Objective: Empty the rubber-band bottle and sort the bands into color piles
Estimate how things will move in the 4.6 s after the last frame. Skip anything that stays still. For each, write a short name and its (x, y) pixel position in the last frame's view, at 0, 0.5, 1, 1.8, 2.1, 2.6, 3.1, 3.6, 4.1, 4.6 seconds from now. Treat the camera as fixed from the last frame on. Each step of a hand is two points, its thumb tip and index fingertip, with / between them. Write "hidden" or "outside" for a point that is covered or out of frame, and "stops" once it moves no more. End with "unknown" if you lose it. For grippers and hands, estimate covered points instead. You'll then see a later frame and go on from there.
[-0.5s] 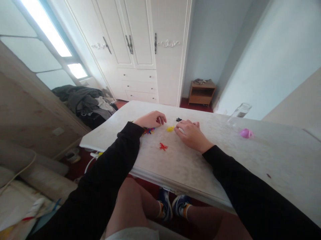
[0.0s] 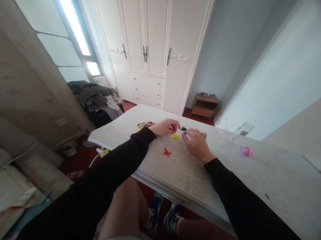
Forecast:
left hand: (174, 132)/(179, 130) (158, 118)/(164, 116) (158, 127)/(164, 126) (160, 123)/(164, 119) (161, 122)/(163, 118) (157, 119)/(161, 117) (160, 119)/(162, 115) (160, 121)/(161, 117) (161, 119)/(162, 115) (164, 122)/(166, 121)
right hand: (183, 134)/(182, 138) (185, 133)/(184, 138) (183, 135)/(183, 140) (182, 136)/(183, 143) (182, 136)/(183, 143) (182, 136)/(183, 143) stops

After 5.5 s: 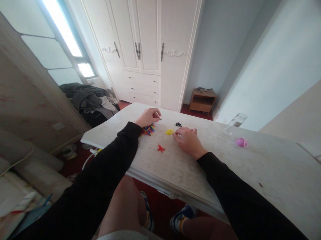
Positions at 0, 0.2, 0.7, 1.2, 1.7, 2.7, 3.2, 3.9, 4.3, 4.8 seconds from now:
pink rubber band: (160, 120) (161, 118) (168, 122) (168, 125) (183, 128) (192, 133) hidden hidden hidden hidden
blue rubber band: hidden hidden hidden hidden hidden hidden (167, 123) (169, 126) (169, 127) (190, 139)
left hand: (158, 120)/(160, 118) (160, 119)/(160, 116) (168, 124)/(165, 120) (169, 126)/(166, 121) (169, 125)/(166, 120) (167, 125)/(166, 120) (169, 124)/(167, 120) (172, 127)/(169, 123) (171, 126)/(169, 123) (169, 124)/(167, 121)
right hand: (174, 134)/(176, 139) (174, 133)/(175, 138) (171, 138)/(166, 130) (170, 140)/(165, 130) (182, 128)/(181, 130) (193, 132)/(193, 131) (180, 135)/(176, 132) (171, 141)/(165, 130) (173, 139)/(166, 130) (193, 136)/(187, 140)

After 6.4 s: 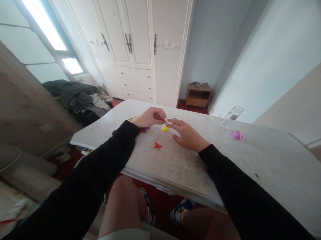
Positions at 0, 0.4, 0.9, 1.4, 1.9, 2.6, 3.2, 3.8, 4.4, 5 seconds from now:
black rubber band: (167, 122) (170, 121) (174, 120) hidden hidden hidden hidden hidden hidden hidden
left hand: (167, 125)/(165, 120) (166, 121)/(164, 117) (161, 116)/(161, 113) (153, 118)/(156, 117) (149, 122)/(155, 120) (149, 123)/(155, 120) (150, 115)/(153, 113) (155, 124)/(156, 118) (154, 127)/(156, 121) (159, 118)/(155, 115)
right hand: (175, 135)/(164, 127) (177, 131)/(170, 124) (178, 129)/(175, 120) (178, 127)/(177, 124) (178, 127)/(177, 127) (178, 128)/(178, 130) stops

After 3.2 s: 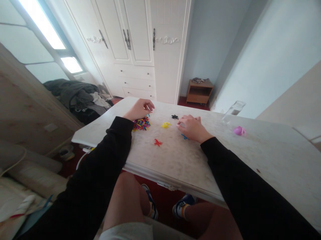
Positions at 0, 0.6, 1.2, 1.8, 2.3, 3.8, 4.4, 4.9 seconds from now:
blue rubber band: (149, 115) hidden hidden (154, 116) (158, 120) (159, 122) (159, 118) (158, 119)
left hand: (150, 112)/(153, 110) (155, 121)/(156, 115) (154, 124)/(156, 118) (159, 115)/(155, 112) (164, 119)/(162, 115) (165, 121)/(162, 116) (166, 116)/(161, 111) (166, 118)/(161, 112)
right hand: (178, 125)/(178, 127) (178, 125)/(178, 127) (178, 126)/(178, 128) (177, 126)/(177, 127) (168, 132)/(160, 124) (168, 134)/(160, 127) (172, 130)/(169, 127) (172, 129)/(169, 127)

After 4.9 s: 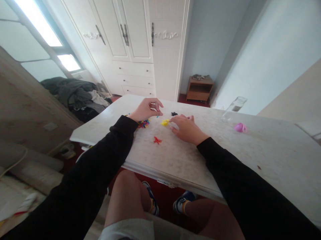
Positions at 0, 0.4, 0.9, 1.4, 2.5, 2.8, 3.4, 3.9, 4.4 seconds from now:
blue rubber band: (157, 117) (158, 117) (158, 118) (159, 119) hidden hidden (164, 116) (165, 119) (177, 120)
red rubber band: hidden hidden (162, 116) (163, 117) (160, 138) stops
right hand: (172, 127)/(169, 124) (171, 130)/(168, 127) (171, 127)/(167, 121) (168, 129)/(161, 121) (160, 139)/(162, 143) (160, 137)/(162, 143) (167, 128)/(161, 121) (167, 125)/(164, 125) (177, 117)/(178, 124)

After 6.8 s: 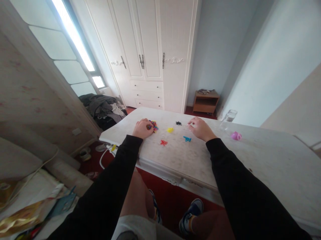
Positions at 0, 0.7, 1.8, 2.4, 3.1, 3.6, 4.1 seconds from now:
red rubber band: hidden hidden hidden (150, 126) (150, 124) (178, 120) (183, 122)
left hand: (152, 128)/(153, 128) (148, 121)/(151, 121) (152, 129)/(152, 131) (152, 125)/(150, 127) (152, 123)/(149, 125) (180, 122)/(174, 119) (181, 120)/(177, 118)

